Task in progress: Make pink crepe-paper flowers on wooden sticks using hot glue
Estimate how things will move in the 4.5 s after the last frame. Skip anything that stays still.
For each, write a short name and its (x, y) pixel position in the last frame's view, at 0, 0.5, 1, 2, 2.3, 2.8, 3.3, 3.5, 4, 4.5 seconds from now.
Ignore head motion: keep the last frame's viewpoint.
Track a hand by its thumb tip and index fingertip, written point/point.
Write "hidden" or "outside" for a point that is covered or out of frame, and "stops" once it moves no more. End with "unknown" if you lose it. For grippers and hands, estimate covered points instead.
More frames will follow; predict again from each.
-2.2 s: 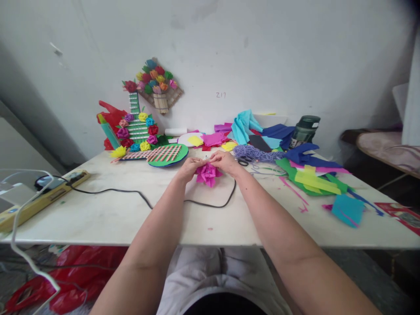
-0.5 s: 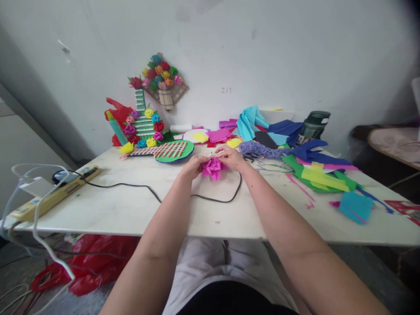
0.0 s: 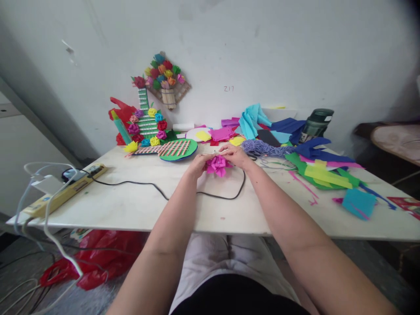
pink crepe-paper flower: (217, 165) (216, 163) (216, 166) (216, 166) (214, 164) (215, 162) (216, 158) stops
left hand: (218, 155)/(214, 159) (217, 153)/(212, 160) (217, 158)/(211, 162) (215, 161)/(213, 161) (213, 153)/(214, 156) (215, 157)/(215, 156) (208, 149)/(206, 149) (214, 152)/(210, 152) (217, 153)/(211, 152) (215, 151)/(208, 149)

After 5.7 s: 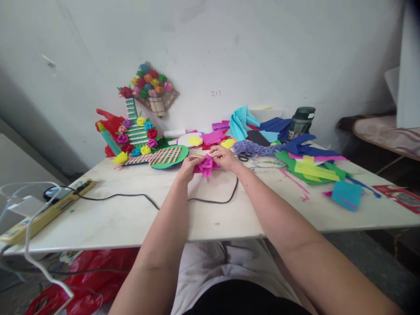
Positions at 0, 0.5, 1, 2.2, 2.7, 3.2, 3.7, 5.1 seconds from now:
pink crepe-paper flower: (206, 166) (206, 166) (204, 165) (200, 161) (197, 159) (197, 158) (198, 158) (199, 160)
white hot glue gun: hidden hidden hidden (217, 165) (212, 165) (228, 149) (220, 145) (215, 150)
left hand: (205, 159)/(205, 159) (206, 161)/(205, 159) (204, 159)/(203, 157) (198, 155)/(196, 155) (193, 153)/(191, 154) (193, 153)/(191, 154) (195, 152)/(194, 152) (198, 153)/(196, 153)
right hand: (212, 159)/(208, 160) (214, 159)/(210, 159) (212, 158)/(210, 159) (217, 152)/(218, 155) (217, 171)/(213, 162) (228, 158)/(229, 158) (215, 155)/(221, 156) (213, 157)/(215, 153)

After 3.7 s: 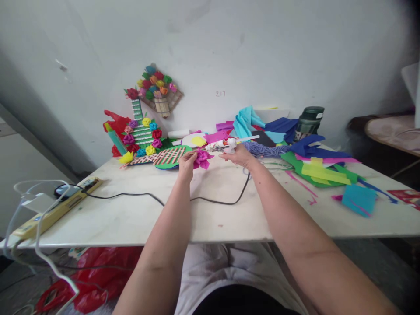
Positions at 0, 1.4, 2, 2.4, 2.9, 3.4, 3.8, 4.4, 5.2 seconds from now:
pink crepe-paper flower: (202, 158) (203, 161) (199, 158) (187, 155) (199, 156) (207, 162) stops
thin wooden stick: hidden hidden (205, 146) (194, 141) (206, 148) (211, 154) (212, 157) stops
white hot glue gun: (224, 145) (219, 150) (224, 142) (223, 150) (215, 165) (222, 165) stops
left hand: (199, 153)/(198, 153) (201, 153)/(199, 153) (195, 152)/(194, 153) (180, 150)/(180, 151) (194, 151)/(193, 151) (203, 157)/(202, 156) (205, 160)/(204, 156) stops
right hand: (219, 156)/(225, 157) (217, 157)/(219, 153) (220, 152)/(223, 153) (223, 158)/(224, 154) (222, 168)/(218, 162) (219, 154)/(218, 152) (218, 158)/(216, 159) (220, 157)/(219, 159) (224, 158)/(224, 160)

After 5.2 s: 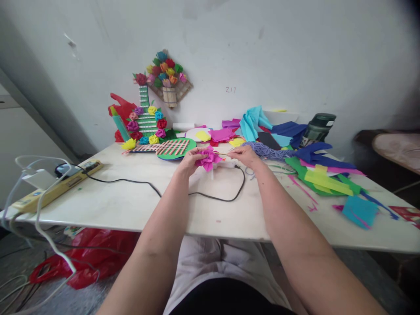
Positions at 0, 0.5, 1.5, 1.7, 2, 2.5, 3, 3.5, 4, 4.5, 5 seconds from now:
pink crepe-paper flower: (209, 158) (211, 161) (212, 162) (212, 161) (211, 159) (211, 158) (213, 159) (218, 161) (219, 161) (217, 161) (217, 157)
thin wooden stick: (219, 154) (221, 156) (222, 156) (223, 156) (226, 153) (228, 144) (252, 132) (224, 141) (222, 142) (219, 147) (221, 143)
left hand: (208, 157)/(207, 151) (210, 160)/(210, 153) (211, 160)/(210, 155) (210, 160)/(209, 154) (208, 157)/(207, 151) (208, 157)/(208, 150) (209, 157)/(210, 150) (215, 161)/(215, 148) (213, 161)/(215, 149) (214, 163)/(216, 156) (213, 159)/(214, 152)
right hand: (228, 155)/(228, 157) (230, 157)/(230, 159) (232, 157)/(233, 159) (233, 156)/(234, 158) (235, 154)/(237, 156) (232, 147)/(235, 153) (234, 141)/(237, 147) (222, 157)/(223, 157) (223, 155)/(224, 157) (221, 157)/(223, 160) (220, 153)/(220, 151)

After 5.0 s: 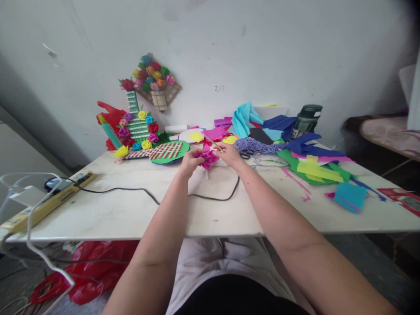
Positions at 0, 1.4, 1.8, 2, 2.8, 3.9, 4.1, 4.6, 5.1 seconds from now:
pink crepe-paper flower: (207, 157) (199, 171) stops
thin wooden stick: (213, 143) (210, 149) (210, 151) (209, 151) (203, 152) (208, 148) (208, 148) (207, 150) (206, 151)
left hand: (206, 160)/(207, 153) (201, 152)/(201, 151) (198, 149)/(200, 151) (197, 149)/(199, 152) (191, 152)/(195, 154) (196, 147)/(199, 148) (197, 147)/(199, 149) (196, 148)/(198, 150) (195, 149)/(197, 152)

